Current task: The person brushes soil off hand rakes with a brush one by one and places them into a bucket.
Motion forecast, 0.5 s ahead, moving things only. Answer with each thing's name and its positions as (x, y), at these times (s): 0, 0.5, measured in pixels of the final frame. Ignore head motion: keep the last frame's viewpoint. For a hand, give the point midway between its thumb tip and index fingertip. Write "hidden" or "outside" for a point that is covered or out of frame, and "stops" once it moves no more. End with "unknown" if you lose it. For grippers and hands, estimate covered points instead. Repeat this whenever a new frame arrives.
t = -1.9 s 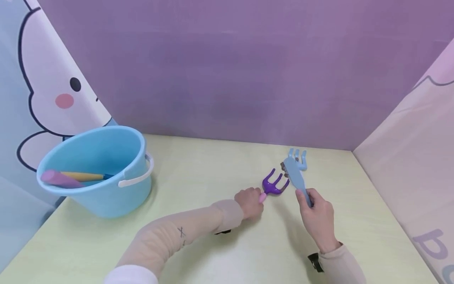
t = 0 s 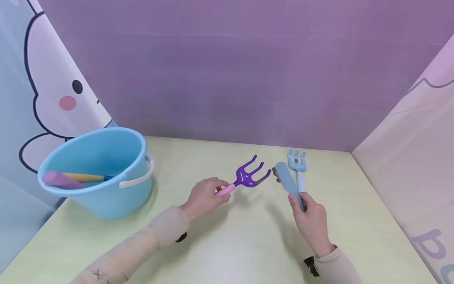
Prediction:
purple hand rake with pink handle: (234, 185) (225, 188)
left hand: (229, 192) (221, 196)

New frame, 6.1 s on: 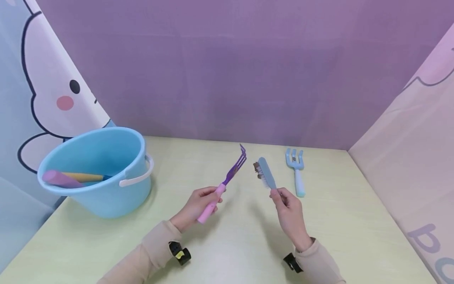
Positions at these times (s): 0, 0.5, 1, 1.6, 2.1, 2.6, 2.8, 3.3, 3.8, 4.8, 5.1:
purple hand rake with pink handle: (223, 185) (226, 179) (227, 182) (230, 184) (230, 174) (227, 173) (226, 174) (232, 181) stops
blue cleaning brush: (270, 179) (269, 179) (268, 180) (257, 183) (258, 182) (265, 180) (264, 178) (256, 177) (256, 177) (270, 175) (267, 177)
left hand: (221, 193) (226, 186) (225, 189) (230, 191) (227, 183) (225, 180) (225, 181) (230, 190) stops
right hand: (270, 194) (269, 195) (268, 196) (260, 195) (260, 195) (266, 192) (264, 190) (256, 188) (259, 189) (270, 188) (269, 189)

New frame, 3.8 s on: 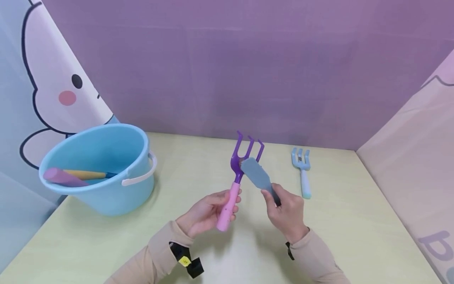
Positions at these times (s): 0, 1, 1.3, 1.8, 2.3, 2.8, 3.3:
purple hand rake with pink handle: (236, 183) (235, 183) (235, 183) (243, 189) (243, 188) (239, 185) (227, 183)
blue cleaning brush: (262, 180) (276, 178) (273, 179) (267, 180) (265, 179) (271, 179) (290, 180)
left hand: (234, 194) (233, 193) (235, 193) (242, 201) (242, 199) (236, 194) (222, 190)
right hand: (265, 192) (276, 191) (275, 192) (266, 193) (262, 195) (269, 195) (287, 195)

